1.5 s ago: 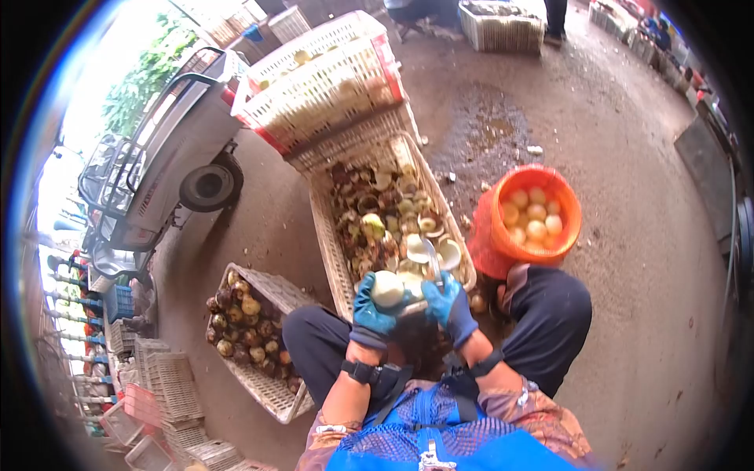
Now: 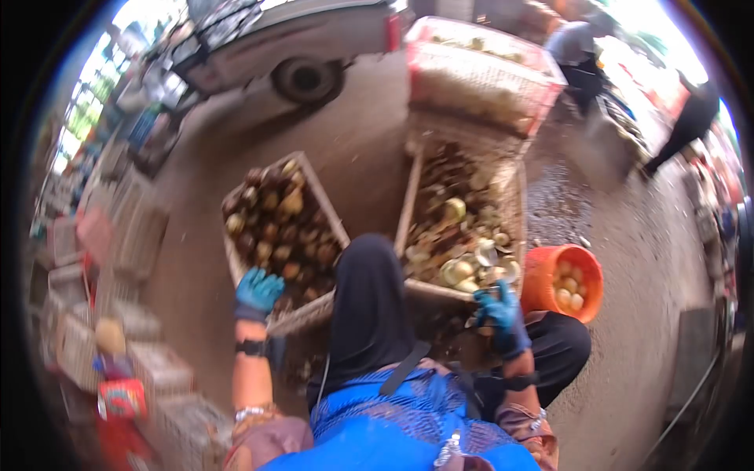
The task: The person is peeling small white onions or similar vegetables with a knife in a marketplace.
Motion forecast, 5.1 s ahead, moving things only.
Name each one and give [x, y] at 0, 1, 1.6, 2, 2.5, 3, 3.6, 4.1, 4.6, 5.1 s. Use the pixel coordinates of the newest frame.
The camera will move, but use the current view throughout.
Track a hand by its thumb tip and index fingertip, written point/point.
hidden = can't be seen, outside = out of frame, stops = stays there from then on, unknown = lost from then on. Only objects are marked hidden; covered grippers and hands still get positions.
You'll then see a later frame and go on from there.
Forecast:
small curved knife: [501, 283] [498, 266] [493, 265] [486, 254] [467, 302] [466, 299] [470, 295] [475, 292] [475, 279] [471, 275]
white onion with brown patches: hidden hidden [281, 191] [362, 212] [453, 281] [453, 282] [456, 281] [462, 273] [462, 266] [456, 262]
left hand: [260, 284]/[263, 274] [279, 182]/[271, 158] [268, 186]/[275, 182] [332, 196]/[367, 188] [444, 253]/[459, 264] [445, 260]/[455, 268] [451, 260]/[460, 265] [457, 256]/[463, 258] [452, 248]/[460, 254] [448, 252]/[452, 248]
right hand: [483, 293]/[487, 293] [491, 281]/[496, 273] [485, 280]/[490, 271] [480, 277]/[482, 264] [472, 328]/[479, 308] [476, 322]/[482, 316] [479, 316]/[484, 305] [478, 303]/[483, 299] [467, 295]/[461, 295] [468, 289]/[467, 286]

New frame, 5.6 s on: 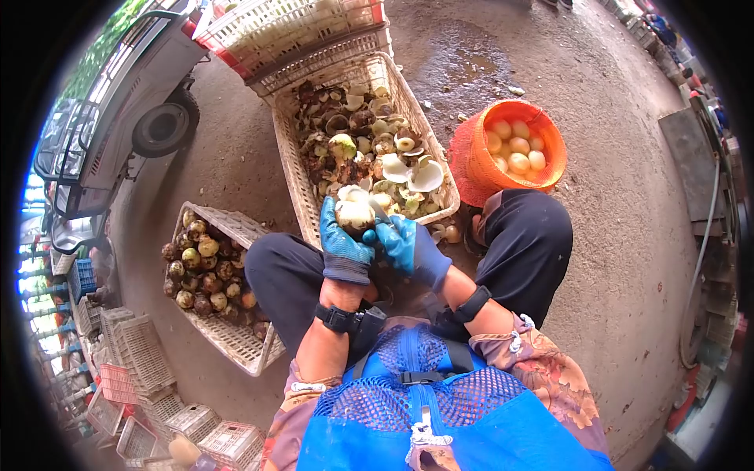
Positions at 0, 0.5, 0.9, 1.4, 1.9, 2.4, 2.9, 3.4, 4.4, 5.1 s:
small curved knife: [379, 212] [383, 191] [382, 191] [408, 172] [416, 167] [390, 208] [414, 173] [368, 197] [379, 200] [414, 176]
white onion with brown patches: [356, 212] [361, 222] [380, 220] [381, 222] [364, 218] [368, 217] [360, 217] [366, 220] [375, 224] [363, 211]
left hand: [340, 208]/[349, 200] [344, 214]/[347, 205] [373, 215]/[378, 208] [379, 225]/[373, 206] [341, 216]/[358, 204] [369, 217]/[361, 202] [338, 217]/[352, 201] [352, 221]/[355, 204] [388, 226]/[375, 207] [374, 223]/[352, 193]
right hand: [377, 220]/[373, 231] [383, 221]/[388, 198] [390, 219]/[394, 208] [402, 195]/[401, 195] [406, 189]/[411, 180] [386, 216]/[391, 212] [406, 197]/[410, 183] [383, 214]/[391, 211] [391, 219]/[400, 215] [410, 200]/[413, 192]

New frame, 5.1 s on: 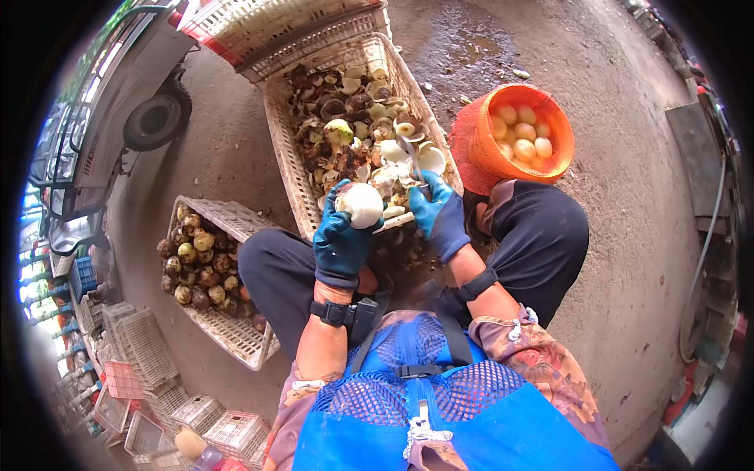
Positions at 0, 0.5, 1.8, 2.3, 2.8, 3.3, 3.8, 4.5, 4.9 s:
small curved knife: [415, 165] [394, 170] [371, 213] [368, 220] [368, 222] [377, 222] [379, 218] [370, 218] [374, 215]
white onion with brown patches: [360, 205] [370, 210] [344, 204] [342, 206] [346, 206] [352, 210] stops
left hand: [372, 218]/[349, 185] [376, 214]/[362, 185] [312, 195]/[349, 188] [314, 193]/[348, 191] [317, 196]/[348, 189] [324, 196]/[354, 191] [334, 197]/[356, 201] [326, 201]/[343, 198] [331, 195]/[346, 197]
right hand: [410, 191]/[413, 181] [389, 197]/[388, 195] [384, 229]/[387, 216] [383, 233]/[392, 227] [388, 239]/[395, 230] [398, 233]/[401, 224] [407, 222]/[404, 211] [400, 226]/[403, 218] [396, 223]/[399, 216]

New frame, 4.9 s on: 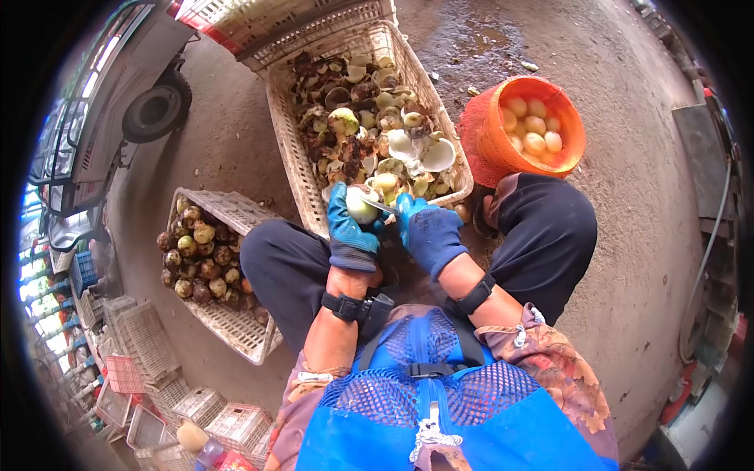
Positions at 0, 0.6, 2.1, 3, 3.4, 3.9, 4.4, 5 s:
small curved knife: [382, 207] [397, 185] [401, 180] [390, 194] [409, 160] [414, 161] [431, 170] [415, 182]
white onion with brown patches: [363, 204] [371, 199] [366, 196] [361, 200] [370, 198] [385, 198] [393, 201] [386, 193]
left hand: [337, 187]/[353, 188] [347, 181]/[368, 179] [365, 197]/[359, 177] [361, 201]/[356, 183] [369, 208]/[361, 178] [391, 215]/[380, 177] [395, 219]/[383, 173] [390, 208]/[371, 175]
right hand: [405, 216]/[408, 209] [404, 203]/[412, 196] [413, 198]/[408, 166] [409, 213]/[404, 193] [401, 190]/[397, 179] [410, 191]/[407, 184] [425, 184]/[427, 179] [430, 206]/[427, 200]

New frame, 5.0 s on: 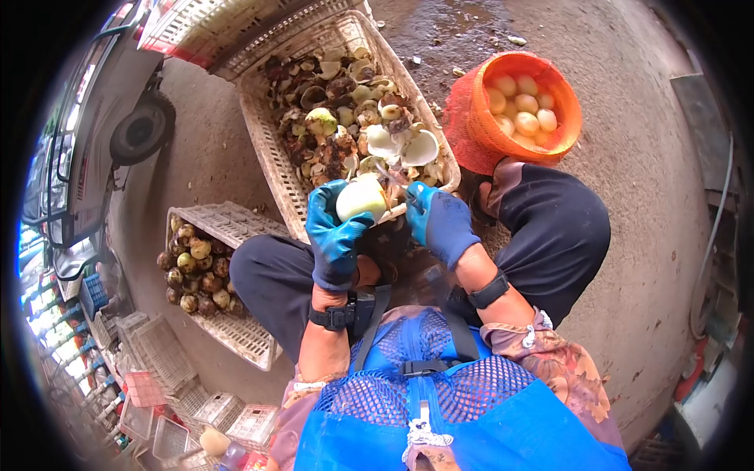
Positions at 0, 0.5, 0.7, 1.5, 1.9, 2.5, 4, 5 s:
small curved knife: [396, 183] [401, 175] [426, 171] [416, 157] [396, 173] [398, 173] [385, 203] [392, 197]
white onion with brown patches: [362, 201] [375, 207] [373, 206] [354, 197] [367, 198] [355, 209] [339, 223] [369, 228]
left hand: [367, 217]/[344, 183] [382, 228]/[363, 188] [376, 221]/[355, 178] [327, 201]/[365, 188] [337, 197]/[374, 185] [330, 208]/[363, 198] [324, 236]/[323, 196] [378, 261]/[355, 199]
right hand: [413, 207]/[410, 199] [401, 197]/[402, 190] [418, 185]/[422, 180] [404, 186]/[399, 176] [387, 201]/[378, 178] [386, 205]/[374, 187] [386, 212]/[382, 194] [375, 235]/[366, 201]

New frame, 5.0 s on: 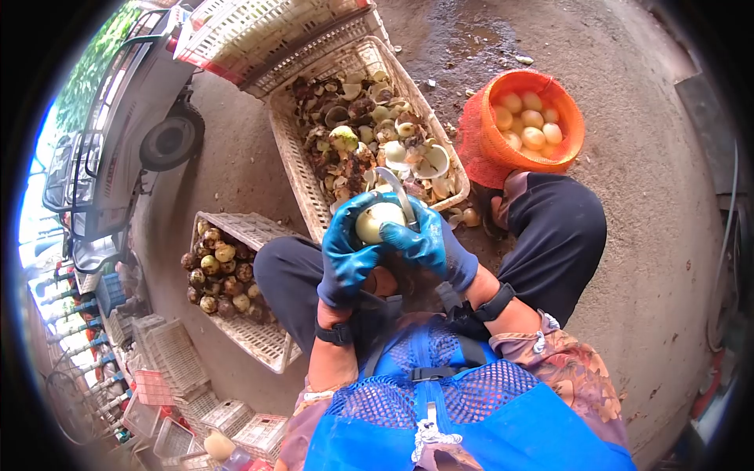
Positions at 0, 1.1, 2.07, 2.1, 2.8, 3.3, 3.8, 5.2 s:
small curved knife: [402, 197] [384, 229] [404, 187] [404, 189] [409, 186] [388, 229] [394, 223] [407, 220]
white onion with brown patches: [381, 223] [359, 221] [360, 223] [362, 222] [372, 220] [368, 223] [376, 224] [388, 226]
left hand: [388, 252]/[369, 198] [383, 235]/[356, 205] [372, 228]/[354, 199] [373, 228]/[354, 198] [366, 227]/[369, 195] [360, 234]/[364, 198] [360, 231]/[369, 203] [387, 227]/[385, 211]
right hand: [386, 228]/[380, 201] [395, 239]/[384, 197] [400, 215]/[391, 199] [398, 218]/[389, 203] [404, 214]/[393, 193] [404, 231]/[393, 205] [414, 222]/[405, 203] [428, 219]/[418, 207]

